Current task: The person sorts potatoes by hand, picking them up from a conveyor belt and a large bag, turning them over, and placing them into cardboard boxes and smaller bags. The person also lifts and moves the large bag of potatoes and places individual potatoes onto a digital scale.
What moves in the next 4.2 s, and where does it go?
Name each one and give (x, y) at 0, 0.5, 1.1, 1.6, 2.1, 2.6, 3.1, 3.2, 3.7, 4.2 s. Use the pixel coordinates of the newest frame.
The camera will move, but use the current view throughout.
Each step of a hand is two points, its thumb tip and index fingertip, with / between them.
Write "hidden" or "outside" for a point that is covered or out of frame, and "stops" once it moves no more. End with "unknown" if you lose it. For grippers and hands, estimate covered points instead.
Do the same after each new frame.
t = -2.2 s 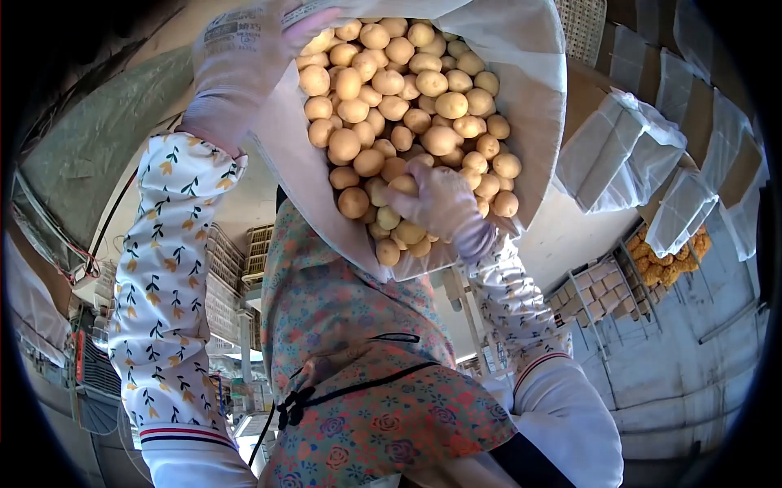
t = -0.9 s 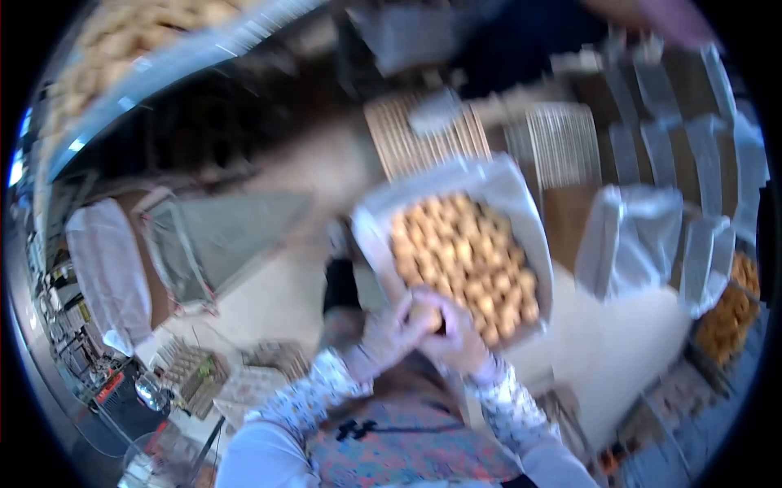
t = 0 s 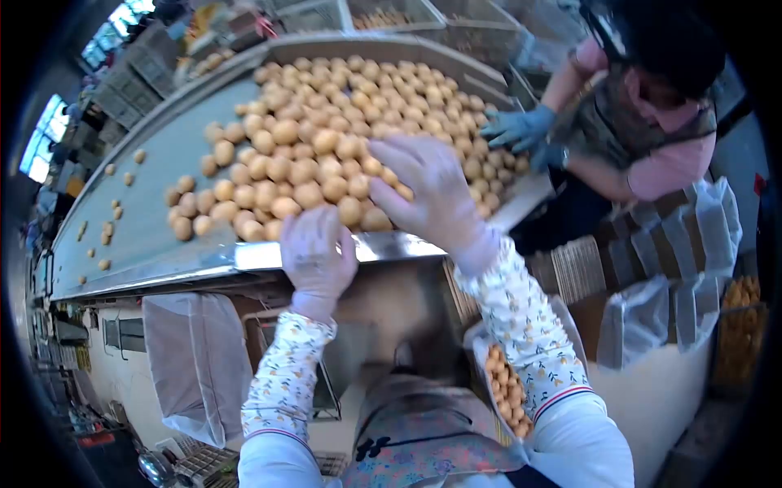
cardboard box of potatoes with white liner: (519, 378) (519, 378) (531, 365) stops
large oval yellow potato: hidden hidden hidden hidden hidden hidden (522, 345) (529, 350) (537, 356) (534, 359)
left hand: (339, 227)/(337, 209) (458, 301)/(466, 278) (518, 324)/(510, 319) stops
right hand: (393, 180)/(392, 146) (516, 384)/(525, 375) (507, 358)/(516, 349) (531, 329)/(536, 329) (529, 331)/(527, 333) (525, 326)/(523, 335) (522, 346)/(516, 341) (529, 355)/(523, 341) (546, 355)/(528, 350) (528, 364)/(533, 352)

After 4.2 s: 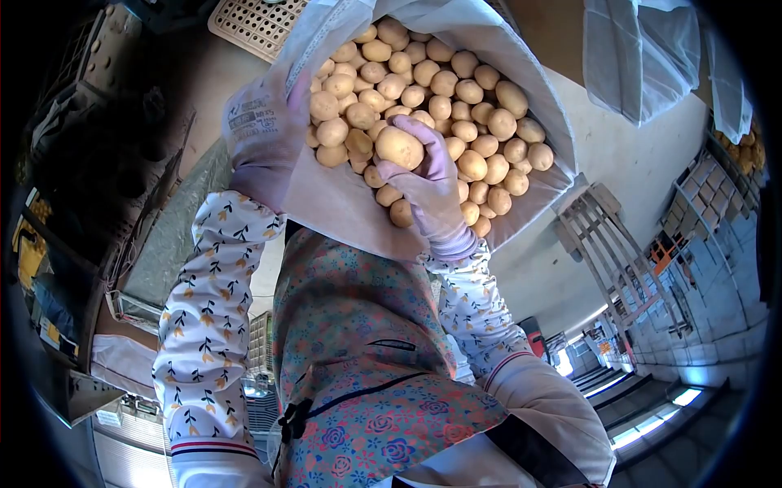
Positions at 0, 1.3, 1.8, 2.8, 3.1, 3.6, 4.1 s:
cardboard box of potatoes with white liner: (418, 122) (436, 130) (447, 130) (452, 138) (464, 144) (459, 143) (504, 186)
large oval yellow potato: (400, 148) (420, 175) (367, 150) hidden hidden hidden hidden
left hand: (312, 74)/(292, 72) (314, 74)/(297, 67) (316, 74)/(296, 71) (310, 77)/(284, 77) (323, 79)/(295, 80) (310, 82)/(281, 69) (553, 101)/(607, 68)
right hand: (381, 173)/(394, 125) (443, 148)/(390, 148) (427, 186)/(417, 148) (346, 203)/(365, 163) (486, 257)/(507, 249) (452, 250)/(444, 243) (447, 246)/(430, 252)

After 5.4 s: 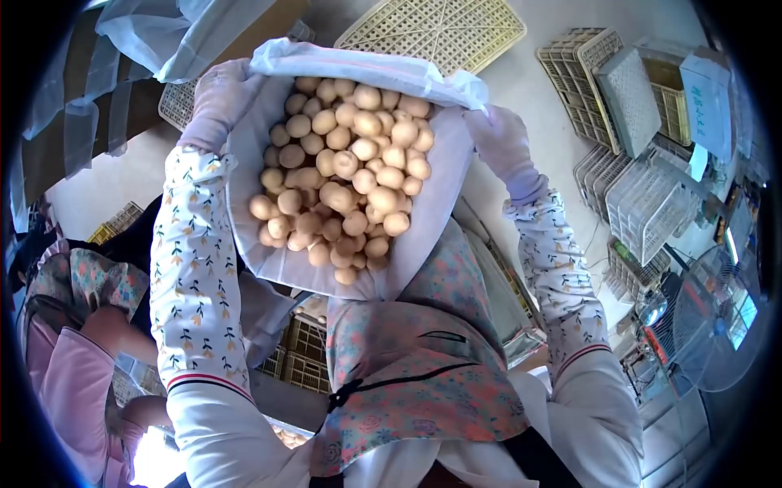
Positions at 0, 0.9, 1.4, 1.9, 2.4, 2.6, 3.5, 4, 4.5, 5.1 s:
cardboard box of potatoes with white liner: (348, 171) (346, 136) (341, 162) (338, 169) (346, 161) stops
left hand: (265, 74)/(249, 72) (258, 143)/(249, 146) (256, 194)/(252, 197) stops
right hand: (466, 113)/(474, 126) (471, 74)/(477, 84) (309, 106)/(307, 88) (316, 158)/(315, 125) (354, 246)/(348, 219) (350, 115)/(368, 107) (323, 242)/(309, 221) (345, 87)/(350, 82) (336, 94)/(347, 64) (341, 170)/(330, 151)

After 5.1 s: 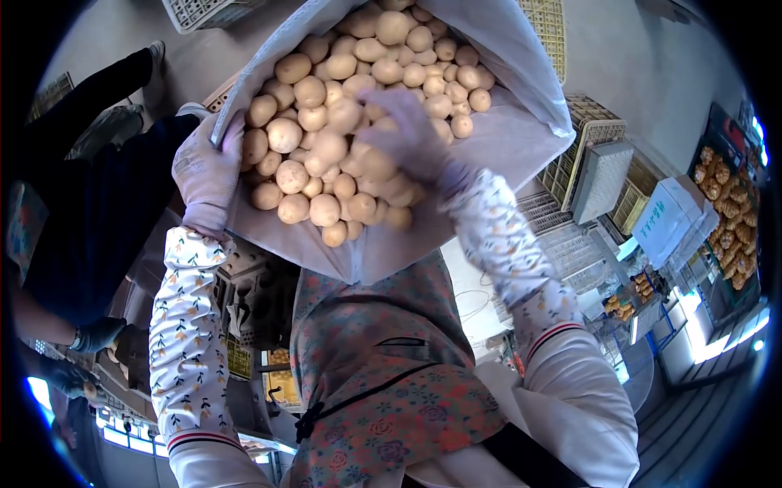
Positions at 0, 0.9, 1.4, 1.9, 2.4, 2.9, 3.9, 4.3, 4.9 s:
cardboard box of potatoes with white liner: (379, 129) (386, 137) (381, 139) (383, 136) (387, 128) (383, 136) (375, 142) (373, 134) (371, 147)
left hand: (241, 120)/(227, 118) (241, 118)/(224, 125) (241, 118)/(223, 121) (241, 118)/(223, 120) (241, 119)/(225, 121) (242, 120)/(225, 120) (238, 120)/(226, 118) (237, 122)/(222, 124) (220, 188)/(160, 188)
right hand: (364, 137)/(363, 108) (390, 221)/(385, 196) (400, 11)/(413, 10) (360, 77)/(359, 67) (334, 238)/(329, 203) (417, 212)/(413, 193) (354, 224)/(363, 180) (299, 225)/(279, 217) (558, 128)/(587, 99)

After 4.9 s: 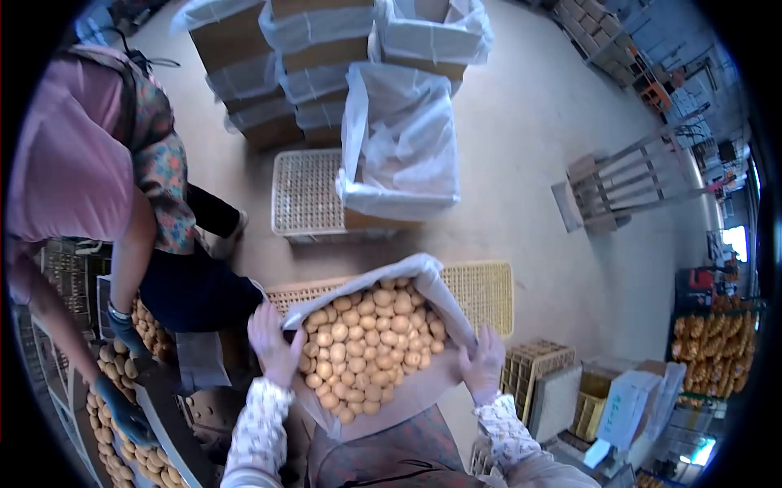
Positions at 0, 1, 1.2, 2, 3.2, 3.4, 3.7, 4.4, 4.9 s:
cardboard box of potatoes with white liner: (373, 344) (394, 356) (392, 357) (387, 361) (384, 359) (384, 362) (388, 360) stops
blemished yellow potato: hidden hidden hidden hidden hidden hidden (453, 352) (399, 387) (404, 390)
left hand: (299, 335)/(277, 314) (366, 432)/(357, 429) (365, 428)/(352, 431) (359, 430)/(361, 425) (322, 388)/(313, 386) stops
right hand: (464, 348)/(479, 330) (481, 340)/(491, 330) (484, 340)/(497, 342) (428, 324)/(412, 310) (408, 399)/(395, 389) (411, 382)/(400, 372) (450, 359)/(450, 349) (393, 395)/(389, 383) (399, 378)/(402, 361)

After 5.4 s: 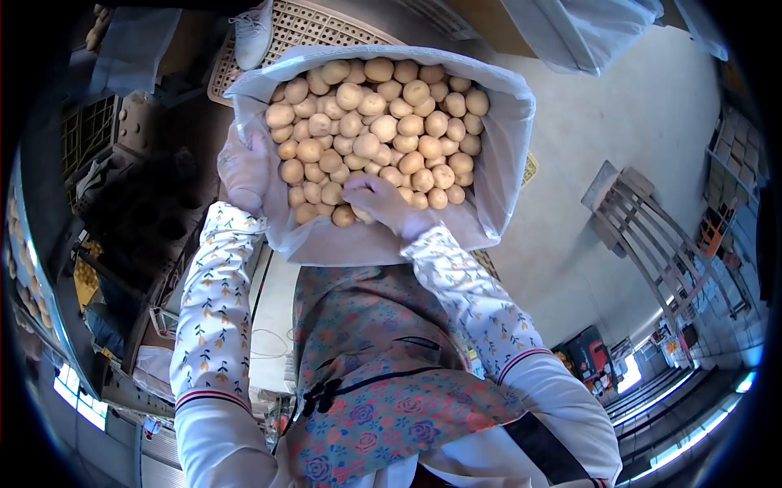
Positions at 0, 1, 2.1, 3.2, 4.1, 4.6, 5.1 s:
cardboard box of potatoes with white liner: (381, 151) (280, 202) (280, 202) (382, 145) (332, 204) (319, 234) (331, 254)
blemished yellow potato: (363, 211) (100, 319) hidden hidden hidden hidden hidden
left hand: (259, 130)/(246, 125) (102, 335)/(101, 287) unknown
right hand: (349, 203)/(348, 189) (98, 340)/(87, 291) (76, 369)/(55, 348) (481, 220)/(485, 233) (438, 234)/(436, 235) (422, 245)/(421, 249) (392, 256)/(389, 258)

